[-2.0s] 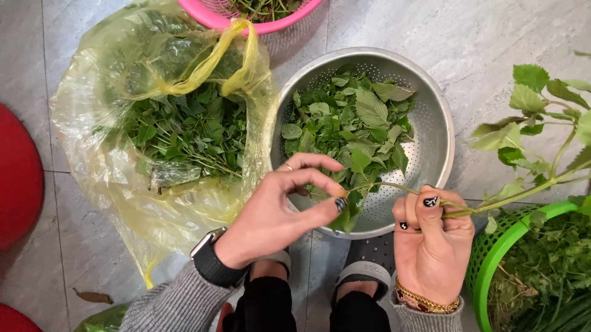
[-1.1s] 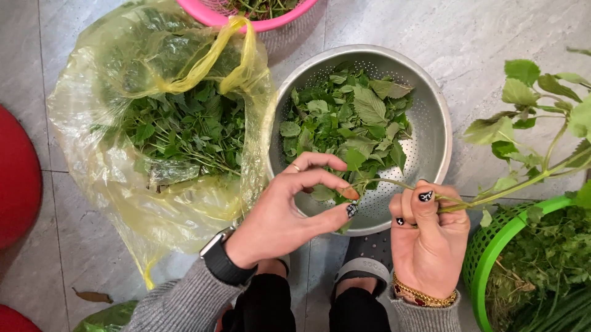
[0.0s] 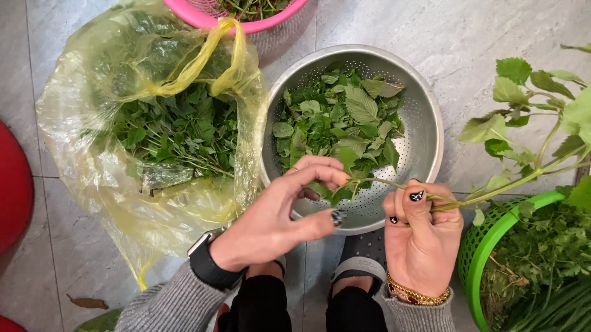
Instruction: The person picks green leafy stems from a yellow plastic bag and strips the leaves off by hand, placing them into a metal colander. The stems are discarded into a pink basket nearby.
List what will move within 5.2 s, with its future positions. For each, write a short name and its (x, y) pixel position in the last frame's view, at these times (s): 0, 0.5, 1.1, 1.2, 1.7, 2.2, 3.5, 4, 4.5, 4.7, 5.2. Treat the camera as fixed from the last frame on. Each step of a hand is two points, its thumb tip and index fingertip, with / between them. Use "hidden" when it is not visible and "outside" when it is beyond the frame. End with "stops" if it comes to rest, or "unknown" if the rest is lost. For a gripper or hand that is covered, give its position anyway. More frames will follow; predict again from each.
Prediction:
leafy green herb stem: (534, 174) (536, 175) (536, 176) (536, 176) (546, 181) (542, 178) (495, 155) (503, 166) (494, 162) (489, 159) (487, 157)
left hand: (334, 216)/(347, 188) (345, 195)/(349, 178) (336, 194)/(341, 182) (336, 194)/(340, 181) (324, 187)/(328, 175) (338, 186)/(340, 180) (357, 205)/(350, 194) (359, 203)/(351, 194) (358, 204)/(353, 200) (357, 205)/(352, 200) (347, 202)/(340, 192)
right hand: (412, 196)/(415, 189) (408, 199)/(413, 194) (403, 202)/(410, 196) (401, 202)/(409, 197) (413, 203)/(419, 194) (408, 202)/(413, 196) (373, 212)/(380, 192) (378, 208)/(380, 203) (375, 208)/(374, 206) (373, 207)/(373, 207) (376, 200)/(373, 205)

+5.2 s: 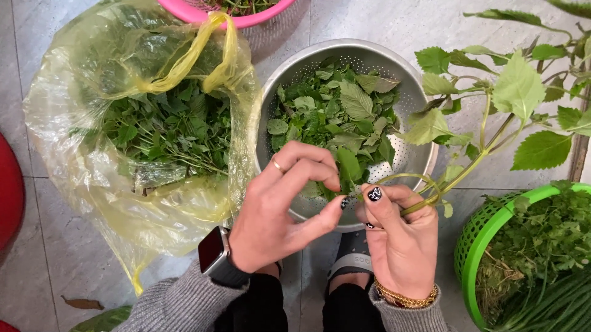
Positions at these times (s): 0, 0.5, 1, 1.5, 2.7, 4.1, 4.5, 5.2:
leafy green herb stem: (484, 149) (480, 147) (470, 141) (464, 138) (458, 138) (429, 91) (423, 29) outside
thin bare stem piece: hidden hidden hidden hidden hidden (365, 132) (350, 109) outside
left hand: (342, 196)/(335, 186) (350, 199)/(349, 190) (343, 204)/(351, 199) (345, 200)/(353, 194) (340, 183)/(342, 177) (335, 165)/(340, 123) (374, 159)/(378, 149) outside
right hand: (372, 194)/(370, 200) (368, 197)/(365, 197) (365, 204)/(362, 199) (364, 203)/(364, 195) (369, 198)/(362, 192) (371, 197)/(357, 199) (364, 190)/(350, 177) outside/(314, 13)

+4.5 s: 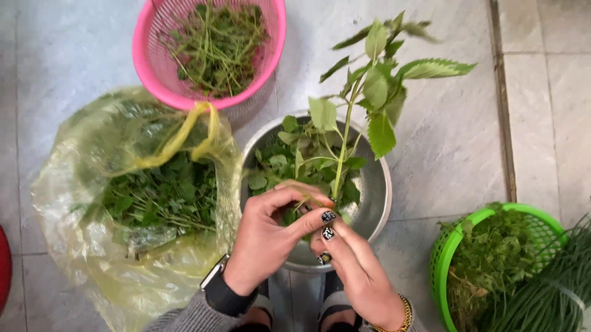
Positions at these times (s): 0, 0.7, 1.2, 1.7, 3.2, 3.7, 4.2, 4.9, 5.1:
leafy green herb stem: (349, 120) outside (331, 27) (342, 118) (312, 157) (318, 154) (314, 156) (309, 160) (307, 161)
thin bare stem piece: (309, 175) (208, 106) hidden hidden hidden hidden hidden hidden hidden
left hand: (328, 213)/(329, 205) (242, 96)/(247, 104) (219, 69)/(199, 65) (299, 179)/(292, 173) (317, 215)/(301, 216) (306, 214)/(289, 215) (319, 217)/(303, 188) (317, 223)/(296, 189) (314, 221)/(293, 188)
right hand: (330, 236)/(319, 226) (278, 91)/(273, 122) (327, 126)/(301, 133) (340, 209)/(321, 224) (339, 237)/(331, 262) (344, 235)/(334, 260) (346, 236)/(339, 264) stops

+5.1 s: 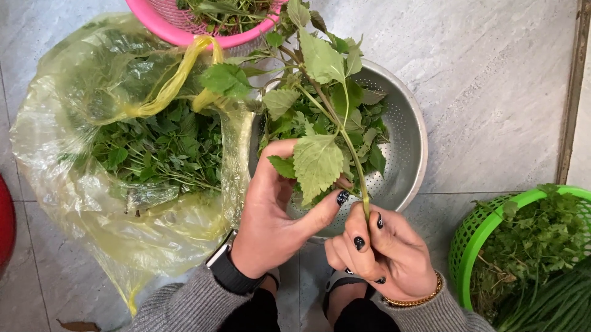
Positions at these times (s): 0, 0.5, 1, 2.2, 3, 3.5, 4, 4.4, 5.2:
leafy green herb stem: (334, 118) (331, 119) (338, 115) (405, 92) (378, 85) (373, 89) (391, 74) (392, 61) (367, 70)
left hand: (337, 195)/(313, 151) (337, 194)/(313, 156) (323, 181)/(308, 157) (303, 144)/(315, 126) (346, 183)/(353, 157) (340, 184)/(338, 149) (263, 106)/(247, 80) outside (320, 177)/(327, 177)
right hand: (372, 218)/(363, 248) (372, 222)/(363, 246) (378, 214)/(368, 242) (400, 187)/(375, 204) (353, 190)/(359, 173) (359, 184)/(358, 181) (364, 186)/(372, 179) (407, 169)/(386, 176) (399, 177)/(378, 172)

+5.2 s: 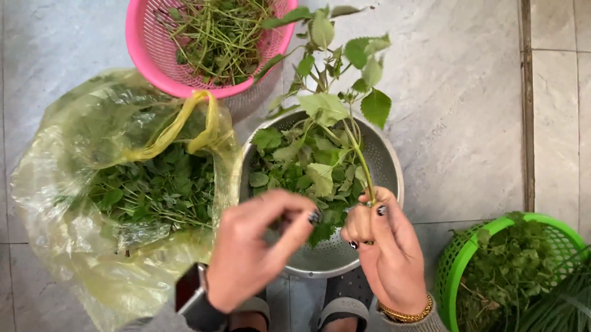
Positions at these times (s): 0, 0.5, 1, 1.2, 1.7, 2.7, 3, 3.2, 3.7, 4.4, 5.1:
leafy green herb stem: (344, 118) (331, 135) (329, 143) (327, 145) (329, 141) (349, 145) (345, 152) (344, 152) (348, 151) (339, 155) (344, 153)
left hand: (307, 211)/(313, 211) (335, 199)/(347, 195) (340, 195)/(348, 191) (334, 194)/(338, 183) (339, 211)/(341, 203) (336, 242)/(324, 234) (321, 226)/(319, 214) (320, 224)/(317, 215) (307, 222)/(310, 214) (315, 220)/(315, 210) (318, 228)/(322, 223)
right hand: (377, 208)/(358, 205) (362, 217)/(356, 199) (357, 217)/(351, 203) (356, 216)/(351, 205) (361, 216)/(353, 205) (354, 217)/(356, 218) (351, 221)/(351, 218) (349, 222)/(349, 221) (352, 219)/(354, 224) stops

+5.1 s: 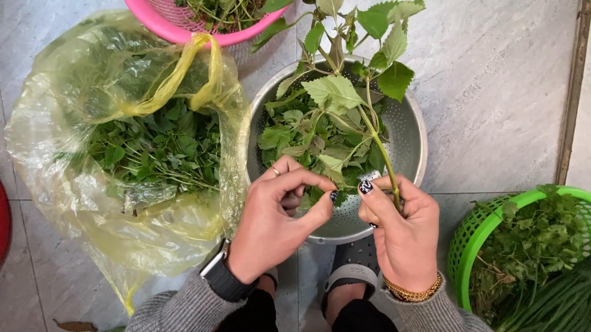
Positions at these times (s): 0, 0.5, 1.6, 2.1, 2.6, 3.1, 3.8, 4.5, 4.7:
leafy green herb stem: (364, 114) (364, 112) (431, 83) (436, 81) (426, 83) (454, 91) (502, 60) (420, 59) (423, 69)
left hand: (330, 197)/(335, 192) (337, 203)/(335, 176) (335, 193)/(339, 192) (329, 192)/(331, 192) (344, 177)/(349, 165) (354, 167)/(357, 161) (319, 98)/(320, 115) outside outside
right hand: (365, 189)/(367, 195) (366, 187)/(367, 191) (388, 169)/(379, 159) (397, 169)/(395, 163) (382, 174)/(375, 152) (377, 169)/(371, 147) (409, 142)/(410, 125) (376, 168)/(371, 144) (372, 173)/(368, 163)

